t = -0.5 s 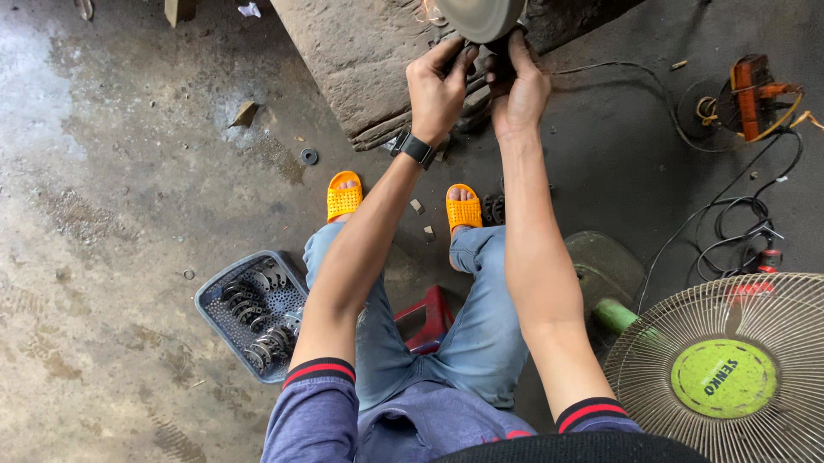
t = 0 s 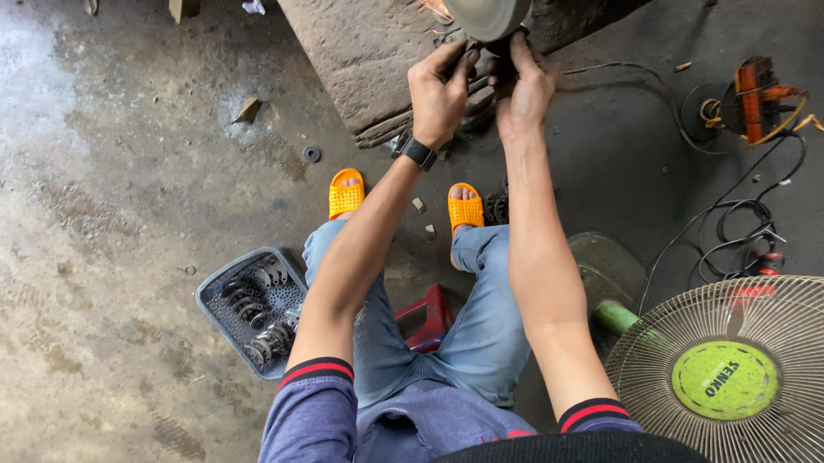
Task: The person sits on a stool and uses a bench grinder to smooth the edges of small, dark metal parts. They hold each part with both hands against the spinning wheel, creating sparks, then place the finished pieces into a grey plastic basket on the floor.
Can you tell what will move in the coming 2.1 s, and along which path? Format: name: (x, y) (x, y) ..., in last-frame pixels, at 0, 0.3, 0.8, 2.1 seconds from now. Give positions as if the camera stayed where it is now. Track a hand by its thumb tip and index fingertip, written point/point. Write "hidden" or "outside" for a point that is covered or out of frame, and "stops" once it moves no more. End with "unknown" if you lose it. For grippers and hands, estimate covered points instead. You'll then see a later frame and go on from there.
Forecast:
stack of curved metal parts: (482, 46) (472, 47) (479, 45) (451, 55)
left hand: (473, 58)/(470, 44) (451, 66)/(451, 56) (469, 58)/(466, 45) (427, 71)/(427, 61)
right hand: (514, 35)/(505, 37) (488, 53)/(482, 50) (507, 38)/(497, 43) (465, 61)/(457, 60)

